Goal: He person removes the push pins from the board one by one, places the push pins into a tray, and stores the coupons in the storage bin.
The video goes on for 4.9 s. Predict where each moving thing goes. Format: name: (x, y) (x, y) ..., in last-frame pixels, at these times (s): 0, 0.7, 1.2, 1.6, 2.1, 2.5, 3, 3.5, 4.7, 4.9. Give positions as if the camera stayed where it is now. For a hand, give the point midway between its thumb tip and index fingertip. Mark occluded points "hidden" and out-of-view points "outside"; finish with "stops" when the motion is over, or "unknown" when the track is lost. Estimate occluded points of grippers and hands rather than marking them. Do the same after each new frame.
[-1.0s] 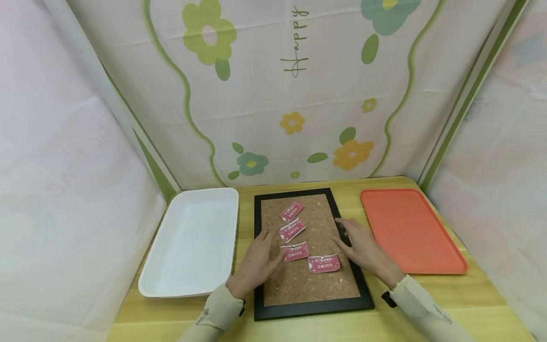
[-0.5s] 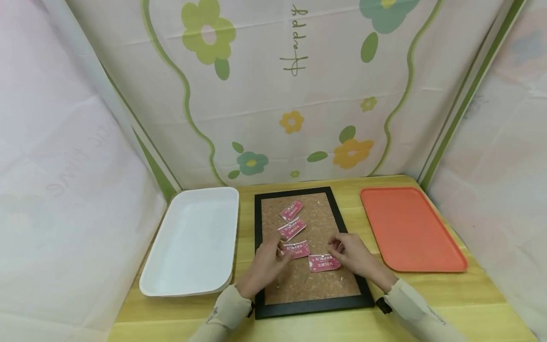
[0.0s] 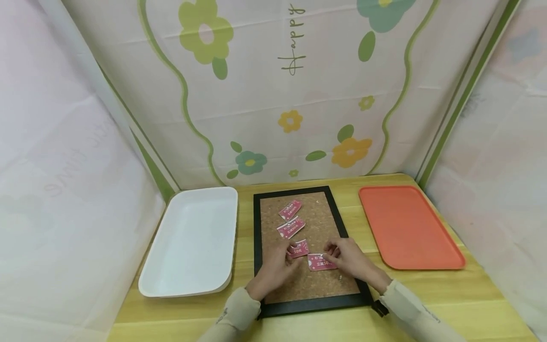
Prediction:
left hand: (300, 255) (310, 258) (313, 260) stops

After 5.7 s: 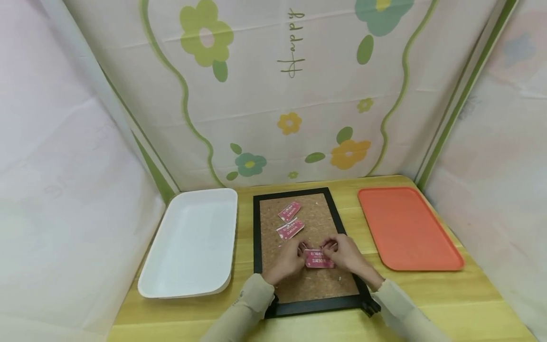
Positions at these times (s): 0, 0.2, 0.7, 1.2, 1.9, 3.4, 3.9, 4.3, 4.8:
pink coupon: (319, 258) (312, 255) (294, 245) (265, 221) (234, 207) (204, 211) (202, 217) stops
small push pin: (322, 247) (325, 240) (335, 231) (344, 224) (363, 217) (393, 221) (396, 223) stops
left hand: (310, 255) (303, 251) (284, 237) (255, 218) (221, 208) (190, 214) (189, 220) stops
right hand: (324, 251) (327, 244) (337, 234) (347, 227) (366, 221) (397, 224) (401, 225) (404, 226) (405, 222)

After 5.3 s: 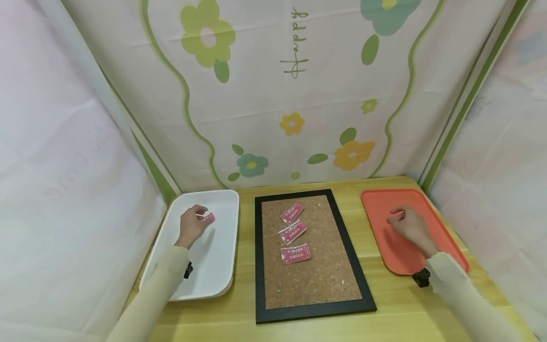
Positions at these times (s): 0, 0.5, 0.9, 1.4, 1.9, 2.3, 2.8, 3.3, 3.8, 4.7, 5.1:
left hand: (207, 215) (223, 212) (240, 213) (261, 220) (276, 234) (281, 241) (285, 246) (288, 249) (287, 250) stops
right hand: (391, 217) (369, 216) (352, 218) (334, 226) (316, 234) (311, 238) (305, 245) (302, 249) (298, 249) stops

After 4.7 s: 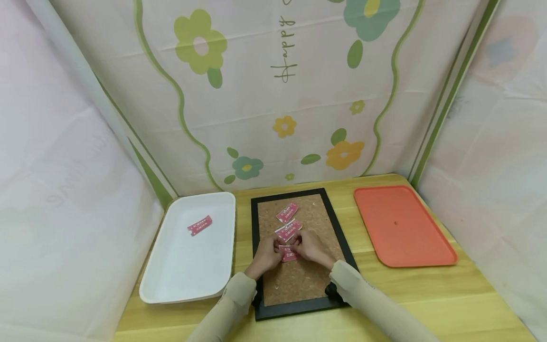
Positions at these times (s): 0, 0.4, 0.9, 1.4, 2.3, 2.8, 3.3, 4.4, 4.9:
pink coupon: (289, 254) (289, 254) (288, 254) (288, 253) (289, 252) (283, 239) (272, 227) (223, 216) (216, 218)
small push pin: hidden hidden hidden hidden (290, 242) (296, 237) (302, 231) (330, 226) (345, 221)
left hand: (283, 252) (283, 252) (284, 252) (283, 251) (282, 249) (273, 237) (262, 225) (213, 216) (205, 220)
right hand: (292, 249) (291, 249) (291, 248) (291, 248) (291, 246) (295, 240) (303, 234) (332, 228) (347, 223)

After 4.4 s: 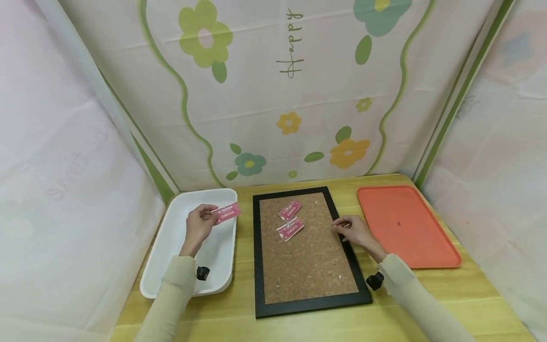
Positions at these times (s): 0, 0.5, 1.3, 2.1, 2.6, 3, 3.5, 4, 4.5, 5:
pink coupon: (225, 213) (217, 216) (209, 224) (209, 228) (206, 229) stops
small push pin: (332, 225) (348, 221) (376, 222) (390, 226) stops
left hand: (215, 213) (206, 217) (195, 226) (190, 231) (189, 233) (188, 233) (190, 230) (203, 219) (220, 210) (238, 210)
right hand: (335, 227) (350, 223) (379, 224) (394, 227) (396, 228) (396, 228) (397, 224) (382, 216) (366, 212) (352, 212)

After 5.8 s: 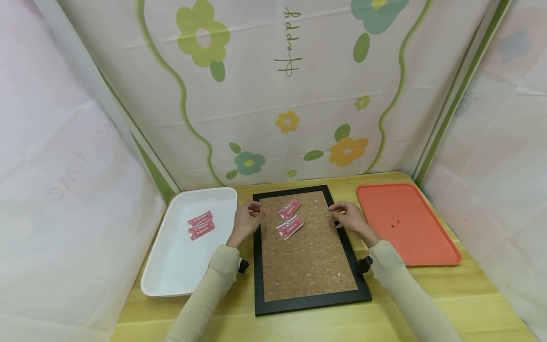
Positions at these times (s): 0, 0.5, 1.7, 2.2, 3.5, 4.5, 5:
left hand: (262, 210) (272, 216) (278, 229) stops
right hand: (331, 212) (321, 215) (296, 219) (292, 223) (290, 225) stops

